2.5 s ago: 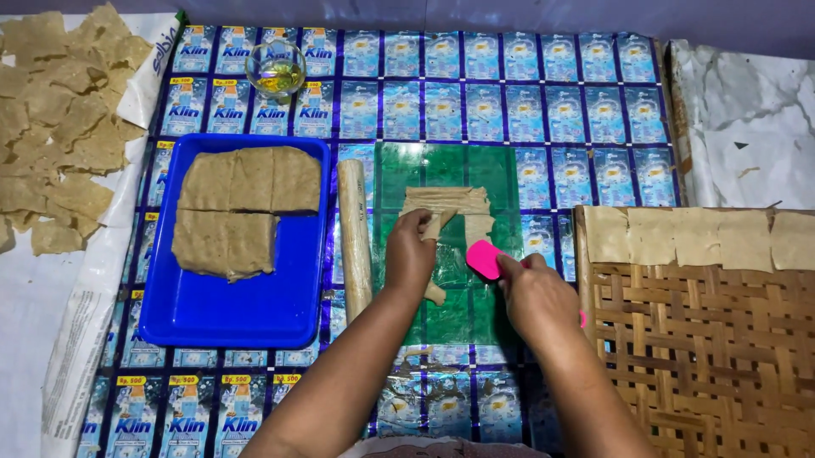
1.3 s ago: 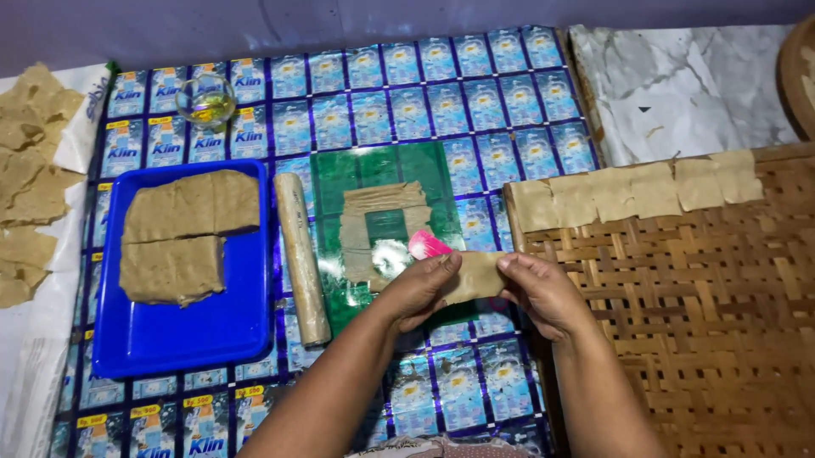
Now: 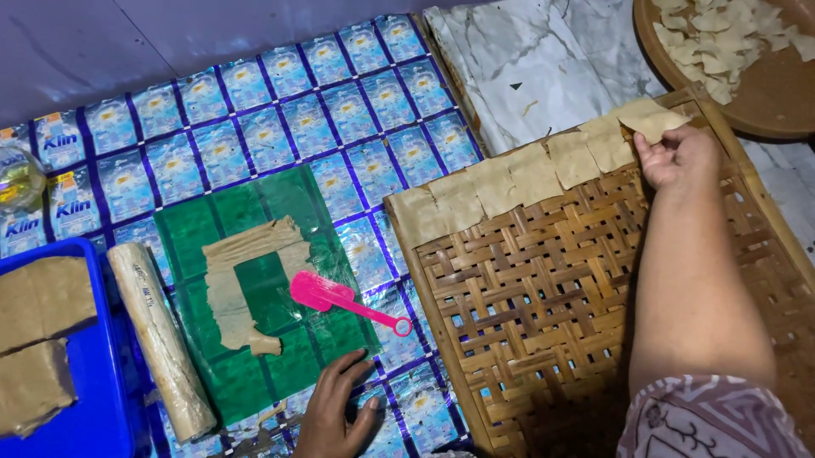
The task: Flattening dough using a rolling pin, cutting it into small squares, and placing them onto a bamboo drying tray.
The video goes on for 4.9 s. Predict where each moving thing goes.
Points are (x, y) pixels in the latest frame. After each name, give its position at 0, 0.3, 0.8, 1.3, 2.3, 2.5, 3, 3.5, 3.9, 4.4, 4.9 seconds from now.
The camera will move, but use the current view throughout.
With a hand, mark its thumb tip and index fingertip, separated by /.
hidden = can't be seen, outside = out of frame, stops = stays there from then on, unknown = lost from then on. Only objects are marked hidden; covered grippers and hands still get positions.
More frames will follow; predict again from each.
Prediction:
pink plastic spatula: (341, 299) (341, 299) (341, 299) (341, 299) (341, 299) (341, 299) (352, 307) (273, 301) (288, 281) (297, 262) (349, 299)
small cut dough square: (653, 123) (651, 128) (645, 128) (643, 125) (626, 143) (626, 143) hidden hidden hidden hidden hidden
left hand: (374, 401)/(368, 364) (374, 400)/(367, 362) (373, 397)/(366, 361) (371, 393)/(366, 360) (364, 391)/(361, 358) (358, 392)/(357, 354) (262, 406)/(252, 376) (269, 398)/(247, 371) (269, 398)/(245, 372) (264, 401)/(240, 371) (264, 386)/(228, 350)
right hand: (669, 130)/(663, 121) (667, 143)/(665, 139) (662, 140)/(660, 131) (660, 140)/(656, 137) (565, 200)/(561, 203) (397, 288)/(400, 282) (365, 319)/(350, 299) (272, 315)/(269, 302) (292, 306)/(286, 288) (304, 277)/(299, 264) (340, 331)/(341, 303)

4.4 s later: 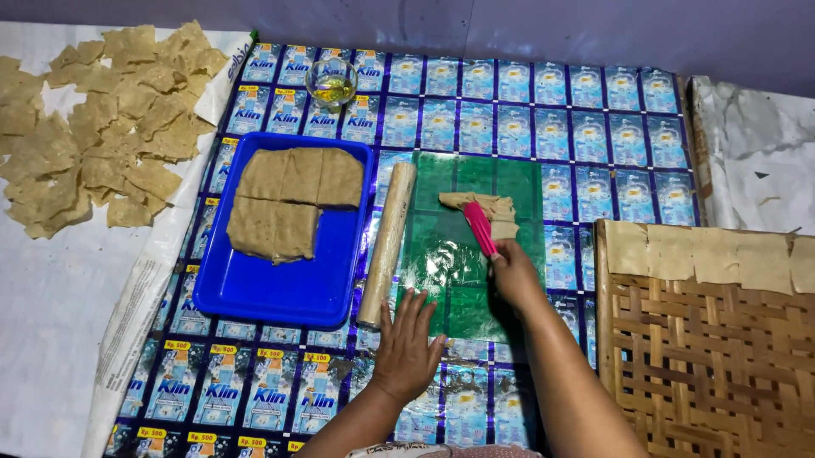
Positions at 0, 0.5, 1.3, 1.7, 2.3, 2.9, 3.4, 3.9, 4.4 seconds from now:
pink plastic spatula: (485, 242) (520, 293) (511, 240) (515, 242) (538, 267) (513, 197) (502, 238) (488, 245) (476, 237)
wooden rolling pin: (387, 244) (387, 244) (387, 244) (387, 244) (387, 244) (377, 231) (384, 233) (397, 235) (411, 219)
thin dough sheet with ragged edges: (488, 209) (488, 209) (478, 210) (479, 208) (496, 200) (517, 167) stops
left hand: (442, 337)/(430, 304) (458, 324)/(444, 281) (427, 215)/(431, 189) (426, 214)/(432, 200) (451, 225)/(479, 191) (392, 255)/(387, 221) (394, 281)/(369, 234) (402, 284)/(371, 239) (412, 271)/(385, 225)
right hand: (495, 256)/(493, 244) (510, 316)/(517, 294) (511, 260)/(519, 250) (520, 259)/(518, 257) (560, 267)/(553, 258) (531, 200)/(523, 194) (542, 253)/(506, 235) (511, 286)/(491, 246) (489, 279)/(477, 239)

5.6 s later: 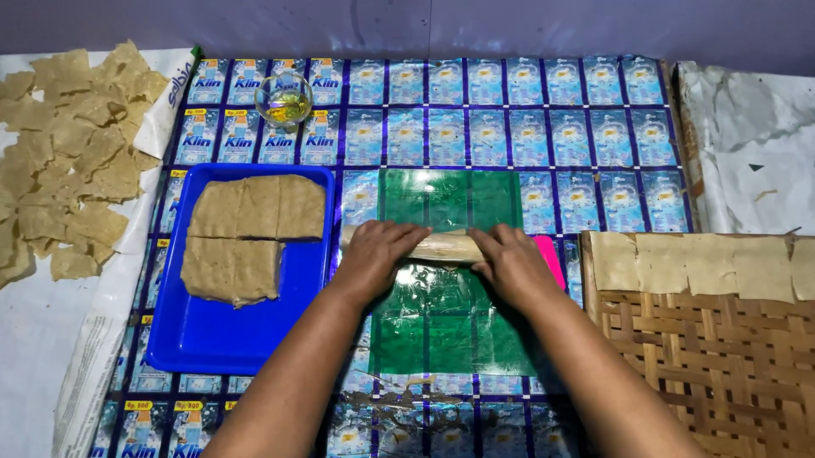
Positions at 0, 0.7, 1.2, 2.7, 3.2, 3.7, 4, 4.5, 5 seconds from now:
wooden rolling pin: (442, 247) (442, 240) (443, 234) (441, 247) (442, 271) (444, 251) (443, 262) (444, 267) (441, 291)
left hand: (398, 250)/(427, 224) (403, 221)/(401, 197) (393, 209)/(396, 169) (401, 231)/(392, 195) (403, 283)/(398, 248) (405, 234)/(396, 202) (404, 248)/(399, 226) (403, 247)/(395, 215) (403, 305)/(398, 266)
right hand: (473, 268)/(468, 230) (488, 254)/(477, 219) (478, 210)/(491, 186) (480, 237)/(500, 197) (489, 292)/(510, 249) (483, 238)/(503, 203) (487, 250)/(505, 227) (478, 244)/(493, 208) (478, 308)/(495, 268)

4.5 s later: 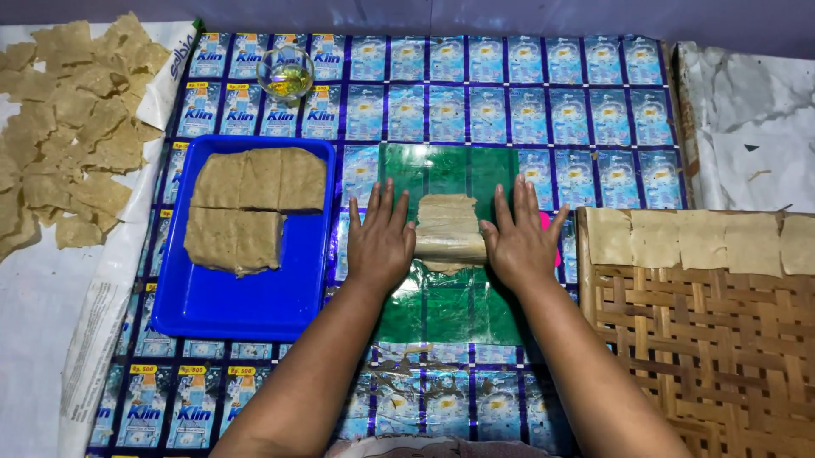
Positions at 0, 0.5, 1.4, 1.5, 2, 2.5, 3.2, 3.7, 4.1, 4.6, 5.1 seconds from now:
wooden rolling pin: (450, 247) (445, 271) (448, 228) (448, 225) (441, 260) (437, 292) (439, 233) (439, 216) (445, 251) (440, 286) (441, 234)
left hand: (410, 224)/(402, 193) (408, 281)/(405, 243) (409, 181)/(396, 144) (408, 179)/(395, 140) (404, 246)/(399, 213) (394, 321)/(392, 280) (404, 196)/(393, 165) (404, 172)/(387, 135) (404, 243)/(401, 210) (400, 324)/(399, 284) (410, 217)/(402, 187)
right hand: (484, 223)/(500, 188) (482, 286)/(501, 247) (485, 175)/(502, 144) (485, 171)/(504, 140) (479, 249)/(503, 214) (481, 321)/(499, 278) (477, 206)/(493, 174) (472, 179)/(492, 143) (477, 260)/(497, 219) (487, 333)/(500, 290) (473, 222)/(496, 190)

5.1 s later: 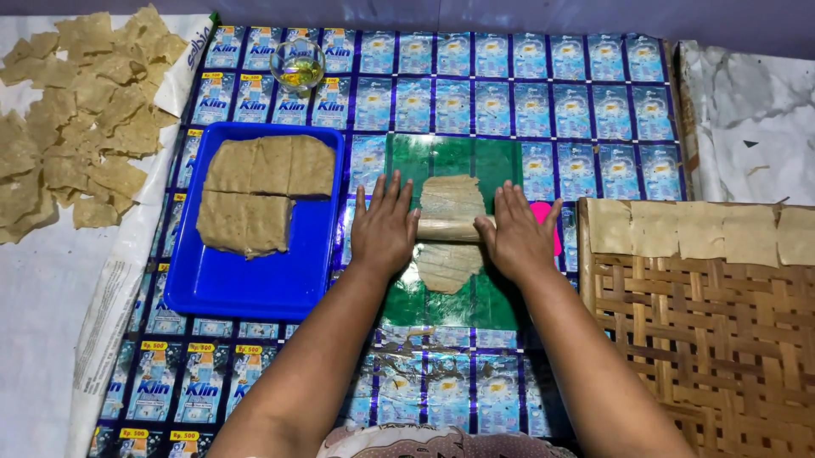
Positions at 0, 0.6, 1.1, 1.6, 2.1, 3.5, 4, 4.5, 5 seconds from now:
pink plastic spatula: (553, 237) (553, 237) (553, 237) (545, 253) (509, 314) (466, 293) (468, 266) (468, 238) (444, 285)
wooden rolling pin: (447, 229) (445, 285) (450, 240) (416, 223) (377, 224) (386, 225) stops
left hand: (417, 211)/(409, 181) (404, 321)/(403, 280) (432, 247)/(409, 206) (401, 270)/(374, 246) (384, 288)/(390, 264) (391, 295)/(397, 269) stops
right hand: (480, 218)/(502, 186) (484, 334)/(504, 289) (485, 242)/(504, 207) (554, 271)/(560, 263) (516, 307)/(530, 300) (478, 294)/(491, 289) (480, 272)/(492, 266) (479, 246)/(490, 239) (459, 293)/(473, 286)

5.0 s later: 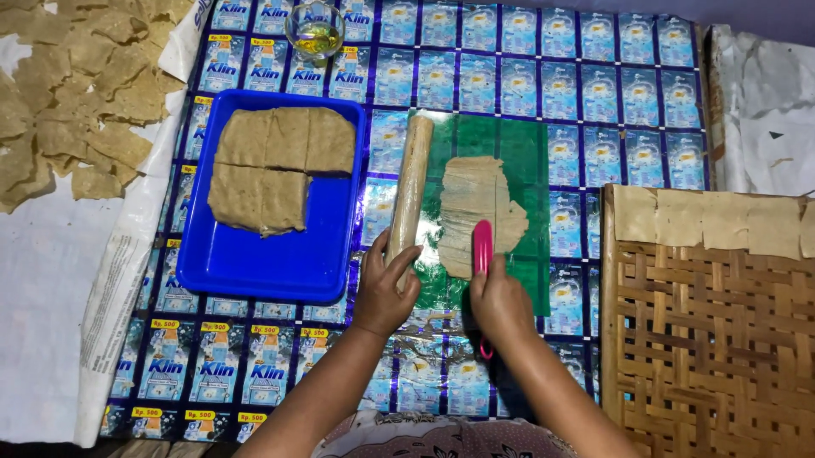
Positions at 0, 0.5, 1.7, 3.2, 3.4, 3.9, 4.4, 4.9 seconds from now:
pink plastic spatula: (483, 261) (463, 295) (465, 248) (548, 192) (545, 189) (521, 186) (491, 185) (531, 232)
right hand: (479, 272)/(493, 266) (458, 309)/(472, 303) (461, 259)/(475, 253) (554, 194)/(555, 193) (551, 190)/(551, 191) (525, 190)/(529, 189) (490, 192)/(498, 188) (533, 235)/(541, 234)

